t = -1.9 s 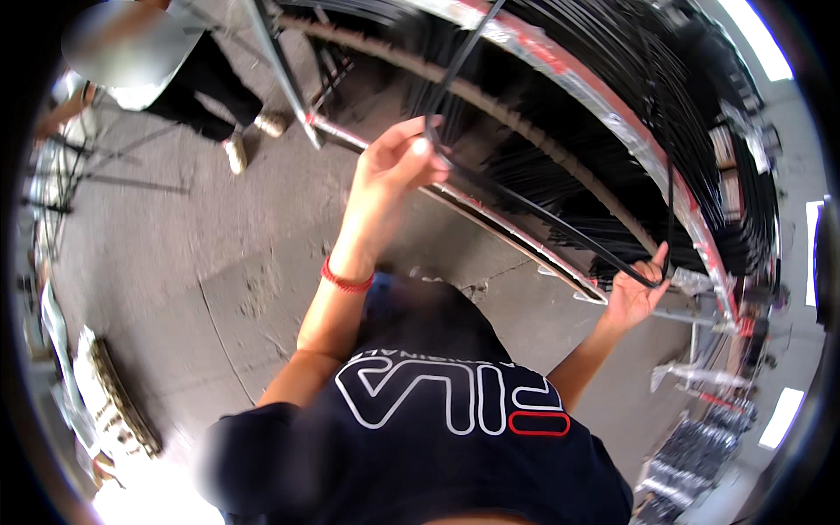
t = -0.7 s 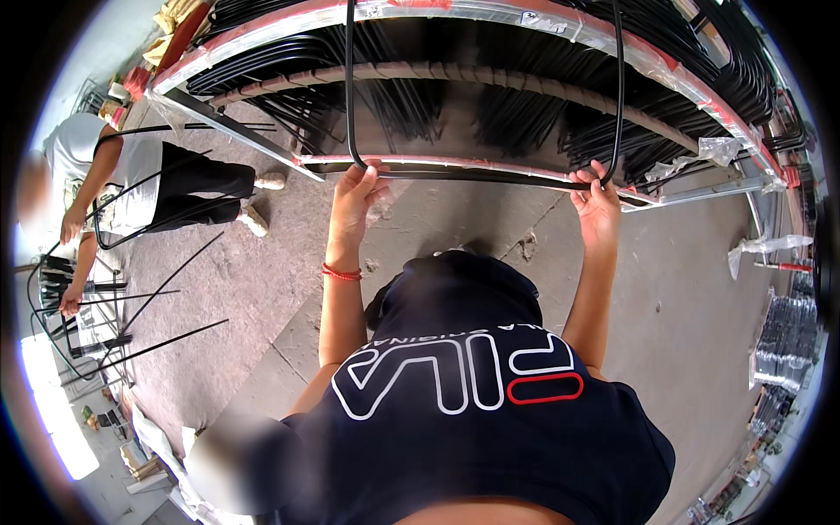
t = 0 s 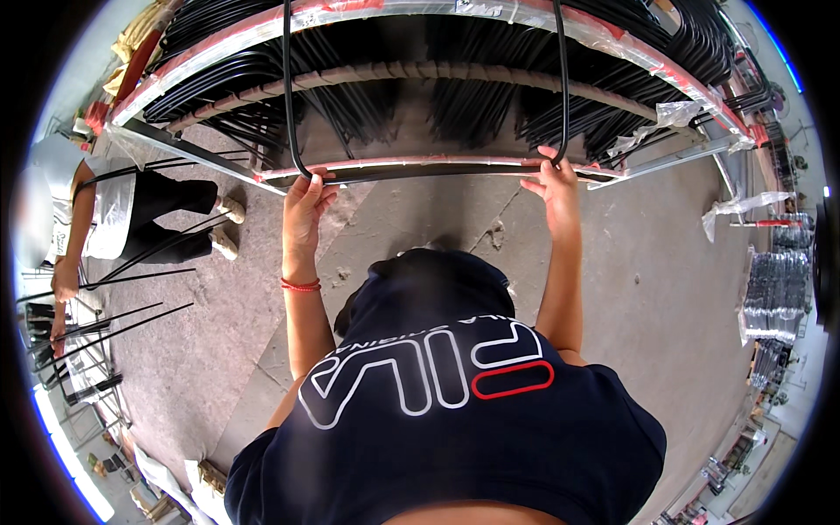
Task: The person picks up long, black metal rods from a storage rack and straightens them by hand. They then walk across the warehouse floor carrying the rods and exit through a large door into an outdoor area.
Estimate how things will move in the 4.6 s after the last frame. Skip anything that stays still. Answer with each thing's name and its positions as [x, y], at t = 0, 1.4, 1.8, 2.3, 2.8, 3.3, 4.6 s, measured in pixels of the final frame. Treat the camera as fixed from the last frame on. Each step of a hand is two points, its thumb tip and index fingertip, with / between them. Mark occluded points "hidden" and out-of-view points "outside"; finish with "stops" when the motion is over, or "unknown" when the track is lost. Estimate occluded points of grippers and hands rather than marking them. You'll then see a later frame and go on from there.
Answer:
black U-shaped metal rod: [433, 171] [389, 185] [267, 262] [254, 335] [207, 373] [212, 341] [214, 356]
left hand: [314, 176]/[324, 171] [296, 225]/[275, 210] [226, 369]/[209, 368] [230, 441]/[228, 422] [227, 356]/[220, 350] [229, 306]/[228, 300] [250, 322]/[246, 325]
right hand: [545, 160]/[540, 151] [488, 141]/[491, 140] [307, 139]/[310, 137] [235, 264]/[231, 254] [136, 375]/[147, 388] [134, 320]/[150, 331] [168, 355]/[185, 354]

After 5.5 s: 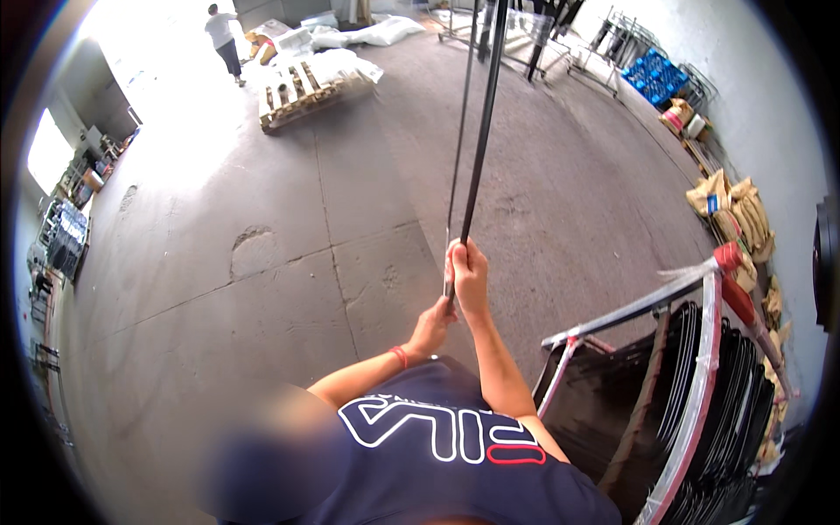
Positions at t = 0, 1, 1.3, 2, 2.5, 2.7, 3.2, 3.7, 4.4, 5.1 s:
black U-shaped metal rod: [448, 276] [474, 316] [447, 321] [439, 282] [419, 257] [431, 279] [439, 335] [429, 359] [420, 360] [420, 354]
left hand: [451, 316]/[451, 310] [482, 216]/[490, 207] [505, 150]/[514, 146] [430, 138]/[433, 145] [374, 141]/[381, 153] [342, 135]/[355, 151] [329, 104]/[343, 118] [392, 170]/[396, 161] [371, 252]/[376, 257] [340, 260]/[349, 265]
right hand: [458, 245]/[451, 256] [480, 275]/[472, 290] [457, 290]/[452, 302] [485, 297]/[493, 289] [528, 216]/[540, 211] [548, 197]/[557, 193] [554, 238]/[543, 245] [578, 266]/[569, 272] [587, 283]/[582, 269] [532, 327]/[530, 335]

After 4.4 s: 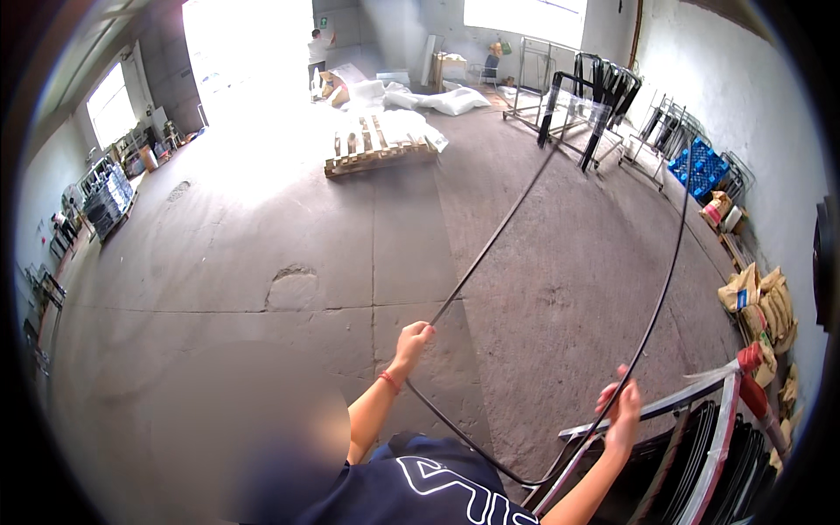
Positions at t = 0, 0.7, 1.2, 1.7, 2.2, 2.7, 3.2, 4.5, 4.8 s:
black U-shaped metal rod: [462, 436] [462, 430] [463, 436] [462, 439] [463, 439] [466, 437] [466, 435] [477, 430] [479, 428]
left hand: [431, 327]/[434, 333] [403, 329]/[409, 335] [405, 331]/[412, 337] [407, 334]/[414, 339] [417, 331]/[423, 337] [424, 328]/[430, 334] [423, 327]/[429, 333] [422, 327]/[430, 332] [416, 326]/[425, 331]
right hand: [627, 383]/[623, 371] [568, 418]/[565, 425] [567, 425]/[563, 429] [564, 429]/[560, 433] [567, 436]/[563, 439] [568, 438]/[566, 441] [570, 435]/[567, 438] [586, 422]/[583, 425] [589, 416]/[585, 419]

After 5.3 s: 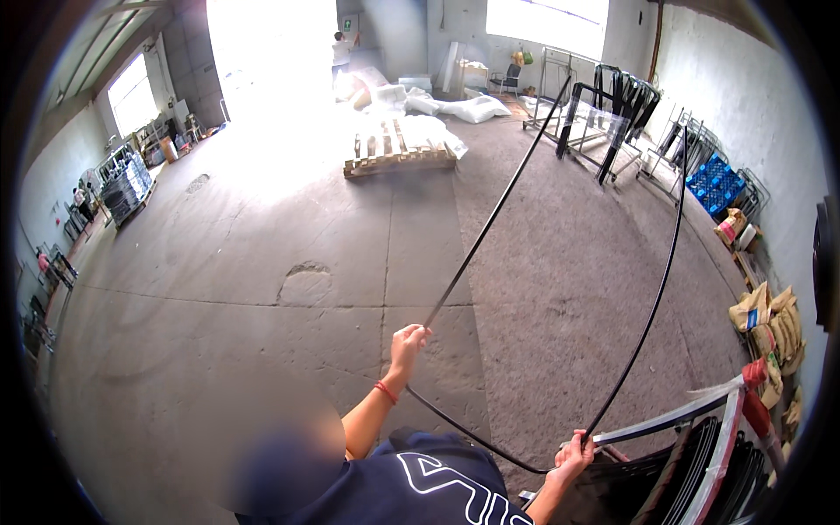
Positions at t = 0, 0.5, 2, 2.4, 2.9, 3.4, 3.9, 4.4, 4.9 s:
black U-shaped metal rod: [470, 434] [475, 438] [517, 398] [514, 301] [527, 217] [529, 162] [498, 126] [461, 108] [410, 105]
left hand: [423, 328]/[430, 334] [431, 329]/[438, 334] [438, 314]/[447, 318] [435, 246]/[442, 249] [455, 186]/[463, 194] [469, 146]/[475, 152] [450, 117]/[456, 121] [419, 108]/[425, 112] [372, 112]/[377, 114]
right hand: [581, 434]/[578, 435] [582, 442]/[580, 442] [607, 372]/[605, 373] [583, 274]/[582, 276] [581, 199]/[574, 208] [566, 149]/[563, 157] [529, 115]/[528, 121] [484, 96]/[482, 102] [423, 93]/[423, 97]

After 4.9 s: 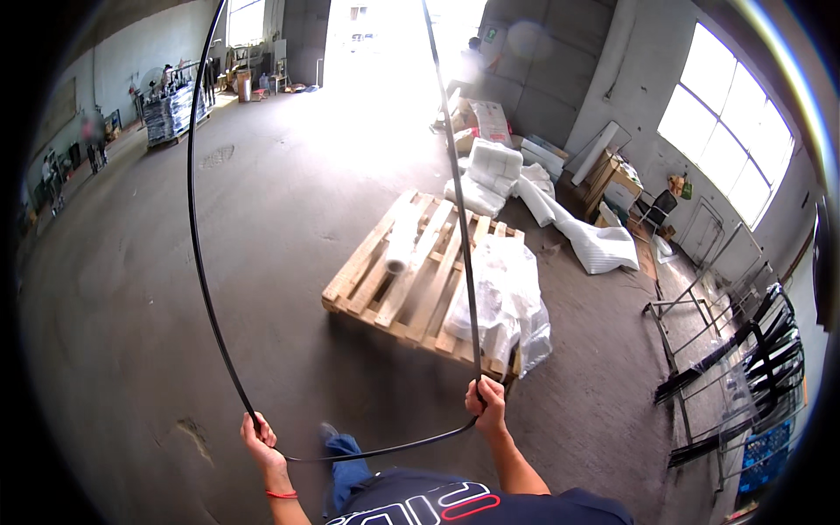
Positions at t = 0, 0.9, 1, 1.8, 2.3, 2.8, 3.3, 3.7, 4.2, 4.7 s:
black U-shaped metal rod: [383, 450] [297, 209] [299, 188] [317, 126] [366, 108] [395, 97] [422, 92] [439, 90] [442, 87] [446, 85]
left hand: [243, 411]/[258, 423] [244, 177]/[247, 187] [248, 161]/[251, 170] [299, 110]/[299, 114] [347, 95]/[347, 99] [378, 87]/[379, 90] [407, 83]/[407, 85] [420, 80]/[421, 83] [427, 80]/[428, 82] [437, 78]/[437, 79]
right hand: [483, 379]/[473, 394] [378, 196]/[370, 206] [373, 176]/[366, 185] [367, 128]/[361, 134] [407, 113]/[403, 117] [428, 99]/[424, 103] [452, 97]/[448, 101] [465, 95]/[462, 97] stops

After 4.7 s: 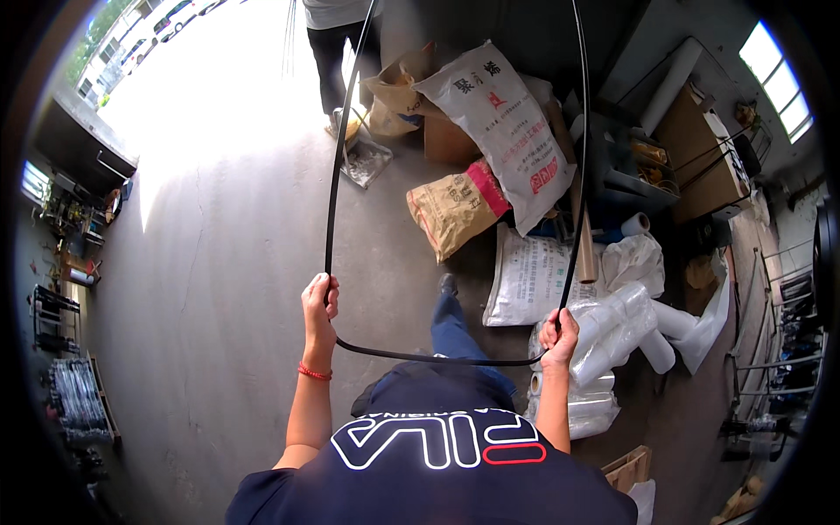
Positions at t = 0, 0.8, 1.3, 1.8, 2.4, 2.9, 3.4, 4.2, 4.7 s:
black U-shaped metal rod: [437, 360] [462, 116] [435, 43] [427, 8] [435, 3] [445, 5] stops
left hand: [325, 272]/[334, 285] [378, 60]/[387, 73] [379, 12]/[384, 20] outside outside outside outside stops
right hand: [567, 306]/[554, 319] [568, 132]/[555, 144] [524, 65]/[513, 76] [505, 21]/[497, 30] [515, 16]/[505, 26] [521, 21]/[514, 28] [524, 21]/[517, 31] [522, 21]/[512, 27] [518, 15]/[513, 25]

